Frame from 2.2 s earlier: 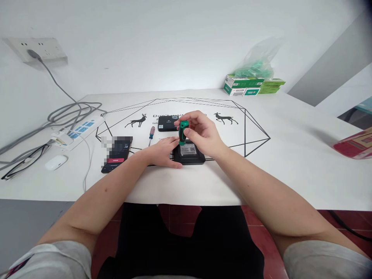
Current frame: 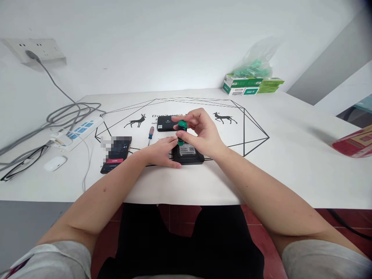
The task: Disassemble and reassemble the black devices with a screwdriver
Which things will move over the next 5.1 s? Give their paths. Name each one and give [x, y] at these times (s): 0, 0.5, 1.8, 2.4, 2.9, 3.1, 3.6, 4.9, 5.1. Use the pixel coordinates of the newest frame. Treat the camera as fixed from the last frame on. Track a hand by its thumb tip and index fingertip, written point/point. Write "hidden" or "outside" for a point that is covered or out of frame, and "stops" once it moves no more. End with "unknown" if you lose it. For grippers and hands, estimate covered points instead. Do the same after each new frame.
green-handled screwdriver: [181, 133] [181, 134] [180, 132] [183, 132] [181, 131] [182, 131] [184, 129] [208, 120] [212, 130]
left hand: [182, 168]/[185, 142] [182, 168]/[185, 142] [182, 168]/[185, 143] [182, 168]/[183, 143] [181, 167]/[184, 143] [181, 167]/[184, 143] [181, 168]/[184, 142] [163, 137]/[165, 137] [177, 150]/[177, 142]
right hand: [177, 134]/[184, 122] [187, 126]/[177, 125] [183, 128]/[179, 124] [184, 132]/[180, 121] [179, 133]/[178, 123] [178, 133]/[182, 121] [180, 129]/[187, 116] [204, 116]/[205, 110] [209, 130]/[207, 125]

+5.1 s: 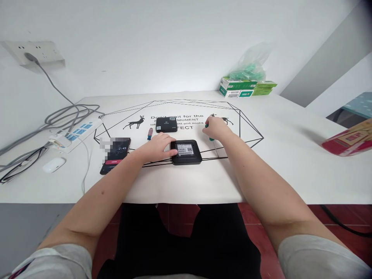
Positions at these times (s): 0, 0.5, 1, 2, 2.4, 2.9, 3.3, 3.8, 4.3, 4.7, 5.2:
small red and blue screwdriver: [149, 136] [150, 133] [151, 130] [155, 126] [157, 125] [160, 126] [152, 129] [151, 134] [155, 133] [160, 135] [152, 130]
left hand: [176, 151]/[176, 143] [156, 136]/[155, 135] [154, 130]/[149, 121] [159, 127]/[151, 119] [162, 127]/[154, 118] [166, 130]/[157, 113] [161, 130]/[148, 118] [161, 135]/[146, 127] [165, 135]/[152, 124] [169, 139]/[159, 126] [161, 128]/[148, 121]
right hand: [206, 131]/[205, 126] [187, 140]/[186, 133] [184, 167]/[174, 144] [183, 167]/[173, 144] [183, 167]/[173, 144] [183, 167]/[173, 145] [183, 167]/[173, 144] [183, 167]/[173, 144] stops

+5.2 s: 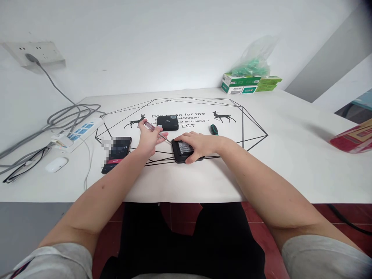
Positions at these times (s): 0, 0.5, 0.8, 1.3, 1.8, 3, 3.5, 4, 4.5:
small red and blue screwdriver: [152, 129] [152, 128] [152, 128] [154, 130] [157, 133] [145, 138] stops
black device cover with label and metal plate: [186, 149] [186, 149] [186, 148] [186, 149] [186, 148] [184, 146] [183, 144] [189, 137] [187, 155]
black device case shell: [186, 156] [186, 155] [186, 155] [186, 156] [186, 155] [186, 155] [185, 153] [182, 150] [178, 140]
left hand: [161, 127]/[148, 120] [160, 127]/[147, 119] [159, 126]/[147, 118] [160, 129]/[150, 122] [165, 134]/[156, 126] [176, 164]/[181, 137] [183, 162]/[182, 135] [179, 160]/[178, 137] [175, 149]/[170, 134]
right hand: [186, 164]/[173, 143] [186, 164]/[173, 143] [187, 164]/[173, 143] [186, 164]/[173, 143] [186, 164]/[173, 144] [181, 159]/[178, 142] [181, 158]/[177, 140] [189, 132]/[181, 122] [201, 159]/[195, 144]

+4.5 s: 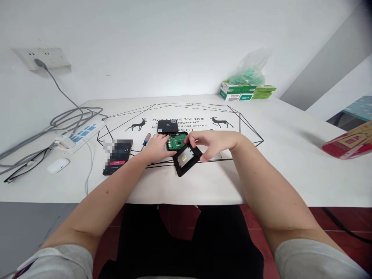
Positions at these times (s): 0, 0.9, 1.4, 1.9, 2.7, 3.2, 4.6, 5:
black device cover with label and metal plate: [187, 158] [183, 166] stops
green circuit board: [177, 142] [177, 142] [177, 142] [173, 144] [179, 146] [179, 142] [203, 140] [203, 142]
left hand: [175, 152]/[170, 138] [174, 152]/[170, 138] [172, 152]/[170, 139] [174, 151]/[172, 137] [175, 150]/[172, 136] [171, 143]/[174, 141] [170, 149]/[169, 142] [170, 149]/[170, 142]
right hand: [200, 162]/[194, 148] [196, 179]/[187, 162] [192, 176]/[183, 160] [176, 143]/[174, 142] [173, 144]/[172, 143] [176, 139]/[175, 140] [207, 133]/[203, 133] [206, 136]/[206, 138]

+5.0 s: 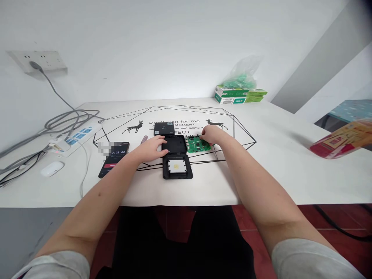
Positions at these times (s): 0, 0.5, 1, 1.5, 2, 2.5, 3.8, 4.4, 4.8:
black smartphone: [114, 158] [114, 158] [114, 158] [114, 158] [120, 159] [111, 146] stops
left hand: [167, 151]/[167, 144] [175, 134]/[178, 134] [183, 153]/[181, 153] [154, 136]/[151, 132] [130, 151]/[118, 141] [126, 139]/[115, 130] [172, 178]/[167, 164] stops
right hand: [201, 138]/[202, 140] [201, 138]/[203, 136] [201, 138]/[202, 135] [201, 138]/[201, 136] [201, 138]/[201, 136] [200, 139]/[201, 136] [171, 137]/[173, 123] [168, 138]/[171, 123] [165, 140]/[167, 126]

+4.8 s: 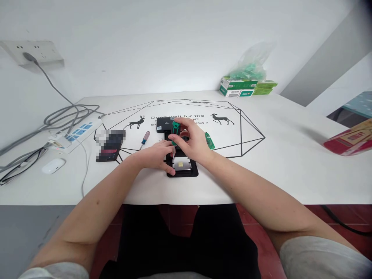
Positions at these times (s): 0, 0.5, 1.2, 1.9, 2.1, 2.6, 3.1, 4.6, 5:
left hand: [175, 175]/[171, 160] [175, 175]/[171, 159] [175, 175]/[172, 159] [175, 175]/[171, 160] [175, 175]/[171, 160] [174, 175]/[171, 159] [175, 173]/[170, 160] [174, 166]/[173, 147] [174, 167]/[175, 146]
right hand: [169, 136]/[171, 122] [174, 132]/[168, 124] [180, 125]/[175, 125] [180, 128]/[175, 121] [185, 126]/[173, 126] [173, 135]/[181, 124] [181, 129]/[177, 121] [185, 126]/[175, 123] [175, 133]/[182, 122]

